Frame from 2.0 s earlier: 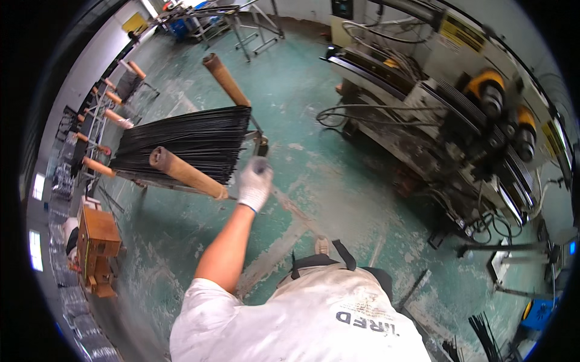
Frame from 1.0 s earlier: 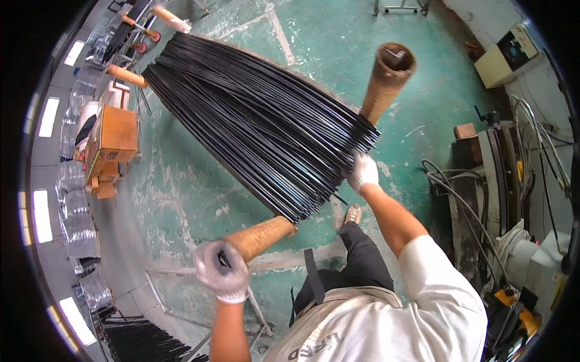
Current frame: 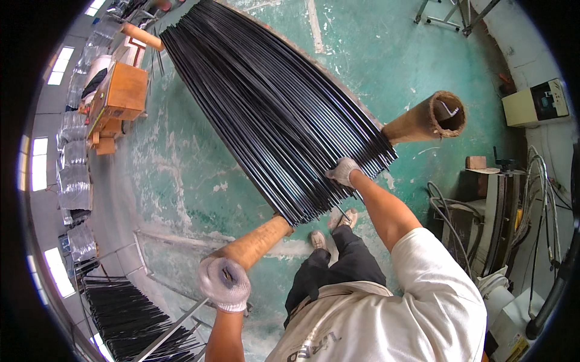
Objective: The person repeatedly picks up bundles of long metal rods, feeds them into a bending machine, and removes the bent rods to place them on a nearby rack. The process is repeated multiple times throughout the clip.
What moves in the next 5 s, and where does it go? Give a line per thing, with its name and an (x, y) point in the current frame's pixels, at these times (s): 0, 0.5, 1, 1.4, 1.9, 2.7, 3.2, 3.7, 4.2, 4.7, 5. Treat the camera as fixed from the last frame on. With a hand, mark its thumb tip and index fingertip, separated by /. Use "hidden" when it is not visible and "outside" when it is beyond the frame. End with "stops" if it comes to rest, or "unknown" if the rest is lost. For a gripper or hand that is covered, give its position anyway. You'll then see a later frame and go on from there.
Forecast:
bundle of long black metal rods: (263, 109) (278, 138) (320, 227) (361, 303) (406, 340) outside outside outside (463, 361) (463, 354) (462, 360)
left hand: (227, 262)/(222, 262) (251, 276)/(246, 278) (324, 224)/(337, 224) (339, 245)/(349, 253) (392, 277)/(392, 282) (433, 315)/(437, 317) (476, 356)/(480, 352) (515, 300)/(511, 300) (504, 309)/(502, 309) (516, 284)/(515, 286) (501, 316)/(500, 316)
right hand: (327, 174)/(338, 167) (340, 219)/(355, 219) outside outside outside outside outside outside outside outside outside

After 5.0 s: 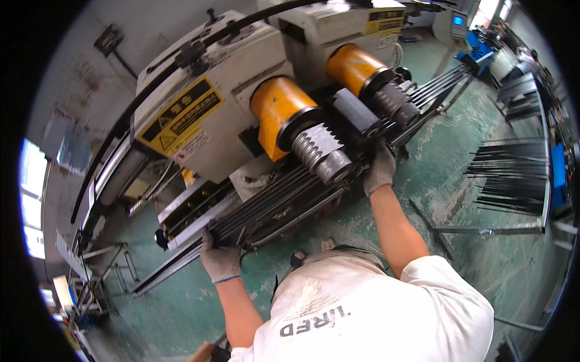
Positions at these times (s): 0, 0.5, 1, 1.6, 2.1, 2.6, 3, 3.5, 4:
bundle of long black metal rods: (308, 179) (311, 180) (255, 209) (252, 213) (312, 178) (346, 179) (326, 176) (319, 162) (347, 151)
left hand: (202, 232)/(208, 220) (200, 238)/(206, 228) (164, 269)/(165, 261) (139, 293)/(139, 284) (139, 301)/(142, 289) (243, 273)/(240, 271) (210, 267)/(214, 263) (178, 272)/(185, 265) (149, 274)/(154, 257)
right hand: (381, 138)/(369, 136) (382, 185)/(379, 185) (363, 211)/(361, 213) (356, 246)/(362, 243) (337, 249)/(344, 248) (361, 214)/(363, 211) (354, 226)/(357, 227) (372, 230)/(376, 228) (423, 120)/(424, 119)

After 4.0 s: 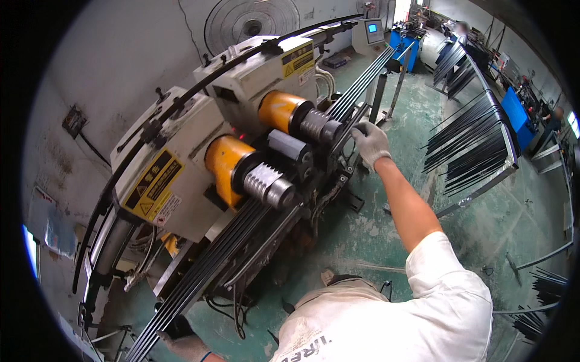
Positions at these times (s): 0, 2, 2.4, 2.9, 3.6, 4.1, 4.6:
left hand: (155, 333)/(156, 317) (161, 60)/(159, 53) (147, 36)/(150, 47) (146, 59)/(138, 57) (156, 81)/(154, 82) (145, 93)/(143, 104) (114, 121)/(108, 122)
right hand: (349, 131)/(352, 129) outside outside outside (336, 78)/(348, 73) (308, 149)/(303, 151) (297, 155)/(291, 155)

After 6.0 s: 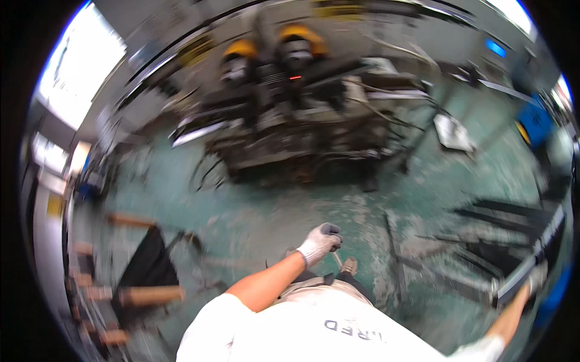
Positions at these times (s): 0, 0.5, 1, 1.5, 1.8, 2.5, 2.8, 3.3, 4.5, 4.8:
bundle of long black metal rods: hidden hidden hidden hidden hidden hidden hidden (124, 272) (146, 272) (161, 251)
left hand: (336, 241)/(337, 233) (207, 264)/(204, 259) (120, 301)/(119, 303) (125, 306)/(123, 305) (126, 307)/(123, 307) (127, 309)/(125, 308) (127, 310)/(124, 309) (126, 307)/(124, 308) (154, 264)/(156, 266) (137, 248)/(138, 248)
right hand: (542, 256)/(549, 257) (374, 266)/(384, 262) (261, 210)/(265, 204) (168, 251)/(169, 245) (148, 249)/(145, 248) (149, 248)/(151, 248) (151, 248)/(152, 247) (142, 259)/(145, 259) (203, 262)/(208, 255) (266, 226)/(268, 223)

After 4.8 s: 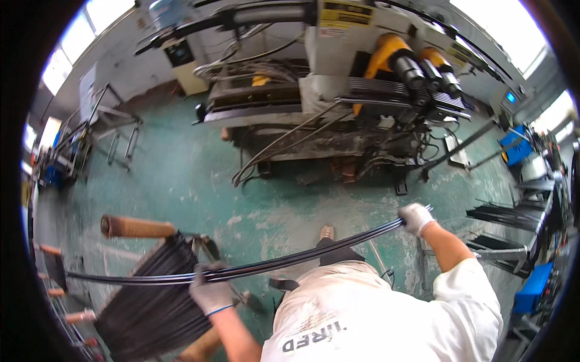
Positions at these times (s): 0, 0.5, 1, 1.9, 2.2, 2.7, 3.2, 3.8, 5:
bundle of long black metal rods: (258, 267) (330, 160) (376, 113) (385, 94) (401, 97) (402, 97) (398, 96) (359, 91) (372, 113)
left hand: (199, 267)/(203, 267) (275, 131)/(277, 126) (222, 88)/(235, 90) (272, 81)/(277, 79) (244, 93)/(250, 89) (285, 84)/(293, 84) (268, 81)/(274, 78) (274, 83)/(280, 80) (164, 103)/(171, 111)
right hand: (405, 221)/(404, 218) (400, 172)/(396, 165) (439, 126)/(432, 127) (425, 92)/(418, 94) (419, 93)/(413, 93) (421, 97)/(418, 93) (421, 96)/(415, 98) (409, 157)/(407, 162) (375, 196)/(375, 202)

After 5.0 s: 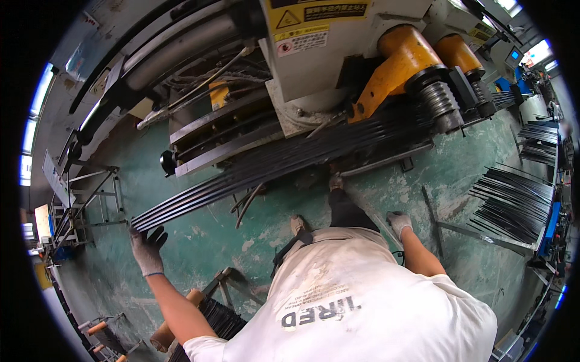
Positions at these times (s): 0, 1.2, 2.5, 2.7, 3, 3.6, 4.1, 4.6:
bundle of long black metal rods: (376, 131) (396, 120) (504, 126) (499, 131) (491, 128) (483, 128) (479, 127) (478, 123)
left hand: (129, 229)/(139, 220) (225, 193)/(234, 183) unknown
right hand: (388, 214)/(388, 217) (392, 232)/(394, 234) (520, 57)/(534, 54) unknown

